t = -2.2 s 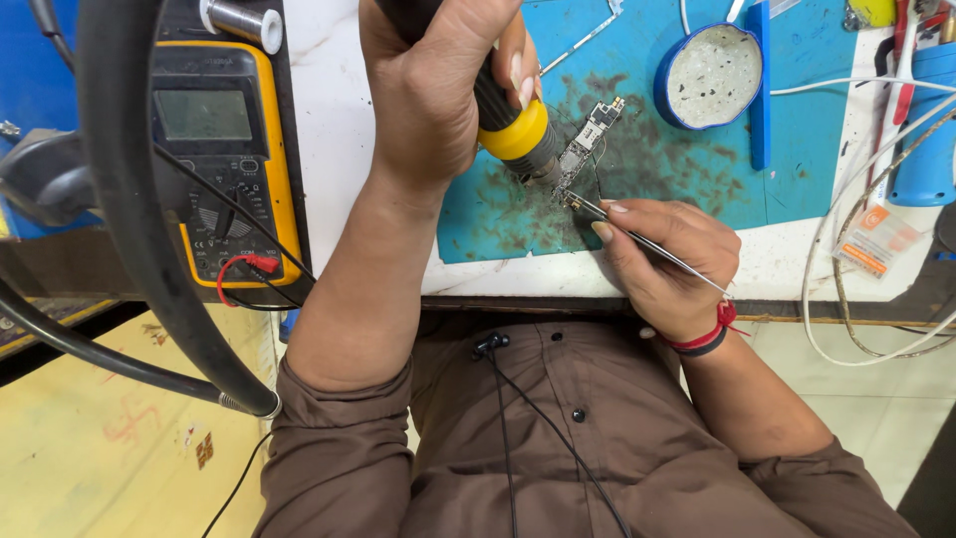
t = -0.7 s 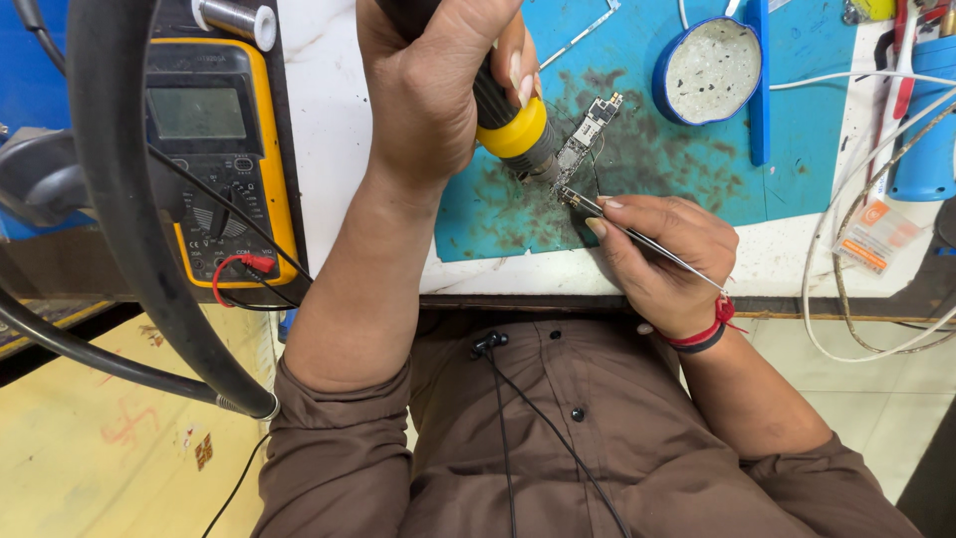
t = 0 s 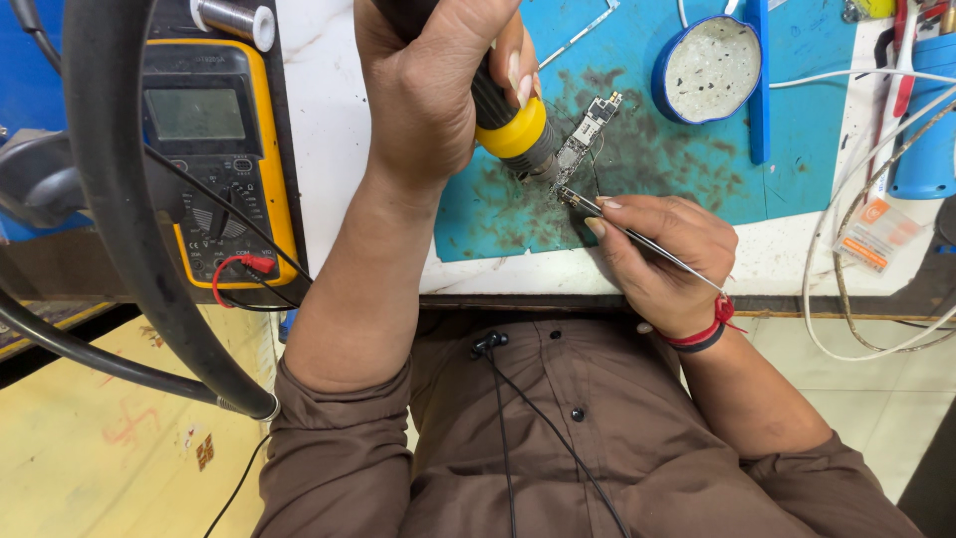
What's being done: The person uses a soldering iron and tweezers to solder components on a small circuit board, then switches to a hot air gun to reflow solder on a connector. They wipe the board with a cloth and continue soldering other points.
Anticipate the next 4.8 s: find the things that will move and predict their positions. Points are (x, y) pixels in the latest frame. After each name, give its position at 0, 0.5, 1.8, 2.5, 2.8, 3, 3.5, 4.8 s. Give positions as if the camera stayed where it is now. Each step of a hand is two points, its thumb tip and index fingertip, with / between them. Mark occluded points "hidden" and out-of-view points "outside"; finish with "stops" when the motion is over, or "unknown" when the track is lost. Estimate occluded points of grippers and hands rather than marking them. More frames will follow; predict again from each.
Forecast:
black and yellow hot air gun: (503, 117) (512, 124) (507, 117) (504, 115) (495, 111) (485, 109) (7, 328) (55, 182)
metal tweezers: (645, 242) (648, 240) (649, 238) (649, 238) (670, 229) (676, 218) (656, 215) (687, 195)
left hand: outside/(500, 52) outside/(519, 47) outside/(510, 50) outside/(508, 49) outside/(487, 52) outside/(442, 51) outside/(34, 363) (529, 188)/(512, 144)
right hand: (597, 222)/(609, 206) (598, 217)/(609, 203) (600, 219)/(614, 205) (603, 219)/(616, 206) (627, 210)/(644, 197) (633, 204)/(653, 186) (611, 205)/(628, 178) (649, 191)/(663, 164)

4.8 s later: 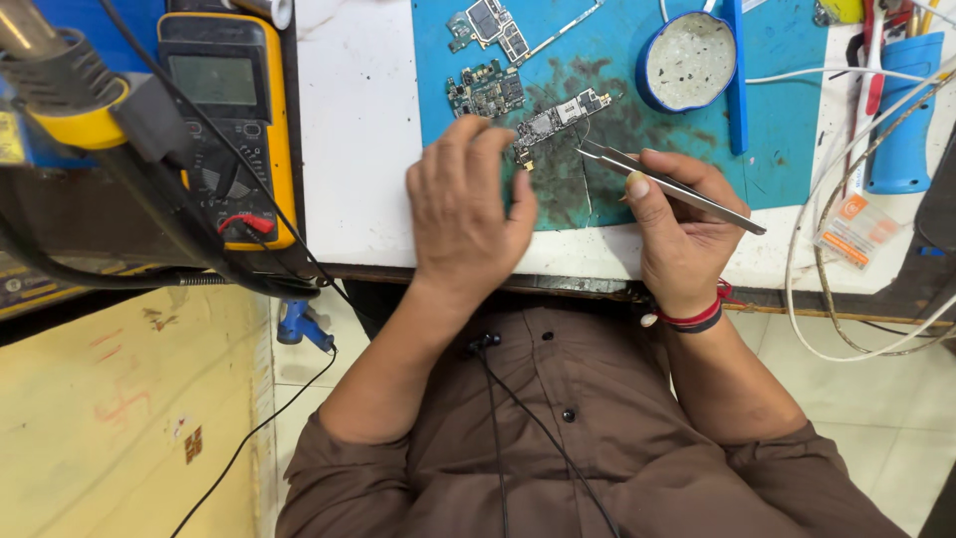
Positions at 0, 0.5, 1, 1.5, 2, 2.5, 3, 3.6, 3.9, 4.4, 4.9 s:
metal tweezers: (672, 187) (728, 175) (710, 238) (706, 231) (532, 233) (546, 238) (681, 171) (753, 144) (753, 147) (749, 137) (731, 163)
left hand: (522, 177)/(505, 131) (463, 165)/(471, 153) (483, 170)/(481, 161) (475, 167)/(472, 161) (433, 165)/(419, 150) (433, 165)/(422, 150) (508, 173)/(483, 135) (521, 171)/(527, 113) (530, 181)/(526, 116) (548, 182)/(499, 110) (495, 196)/(491, 173)
right hand: (636, 182)/(649, 158) (693, 171)/(702, 159) (658, 237)/(672, 224) (654, 228)/(665, 217) (515, 220)/(503, 206) (532, 234)/(519, 223) (643, 169)/(667, 151) (721, 130)/(749, 116) (721, 132)/(745, 115) (716, 118)/(742, 103) (702, 154)/(718, 142)

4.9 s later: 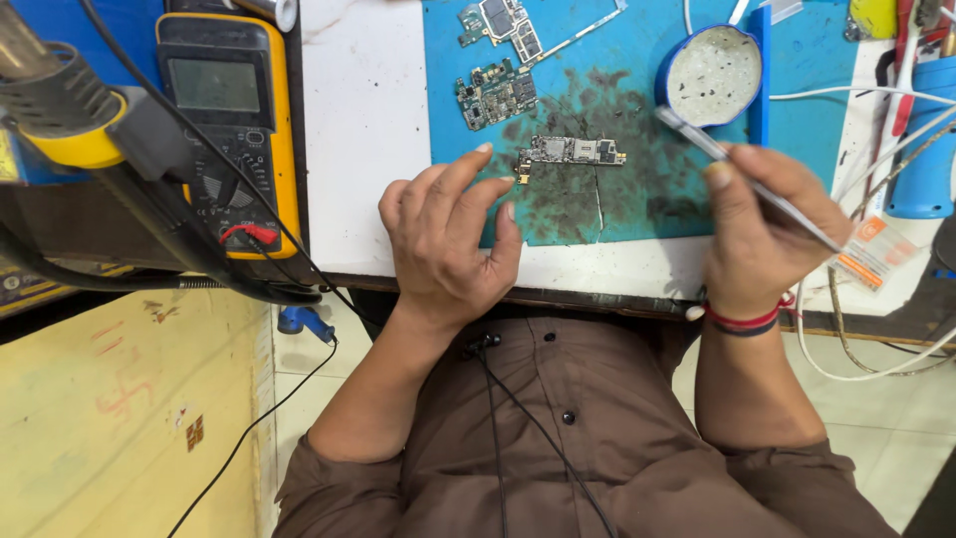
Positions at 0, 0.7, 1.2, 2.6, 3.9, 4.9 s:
metal tweezers: (750, 179) (632, 202) (623, 199) (586, 236) (313, 392) (453, 126)
dark soldering iron: hidden hidden hidden hidden (687, 21) (683, 147)
left hand: (504, 206)/(502, 183) (510, 211)/(508, 191) (526, 206)/(521, 173) (513, 217)/(523, 192) (385, 343)/(345, 336) (499, 131)/(490, 122)
right hand: (720, 168)/(738, 157) (601, 199)/(611, 175) (588, 198)/(599, 174) (561, 217)/(569, 179) outside (686, 160)/(666, 106)

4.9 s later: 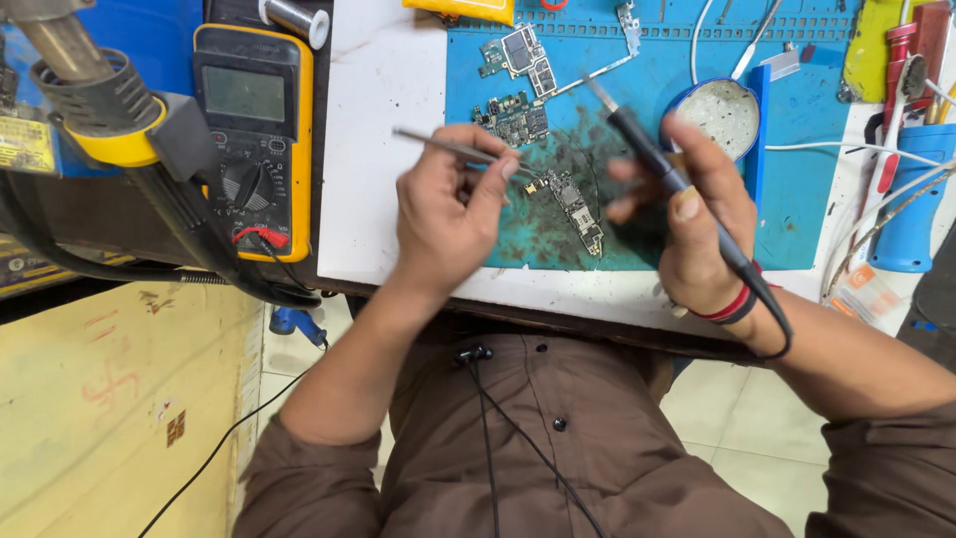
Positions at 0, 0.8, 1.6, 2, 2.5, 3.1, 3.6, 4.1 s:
metal tweezers: (466, 151) (487, 91) (488, 102) (492, 110) stops
dark soldering iron: (681, 188) (685, 234) (705, 211) (703, 238) stops
left hand: (509, 158)/(501, 150) (520, 134)/(515, 119) (518, 142)/(519, 131) (525, 147)/(520, 136) stops
right hand: (683, 201)/(668, 148) (612, 199)/(619, 187) (619, 191)/(622, 178) (598, 209)/(609, 199) stops

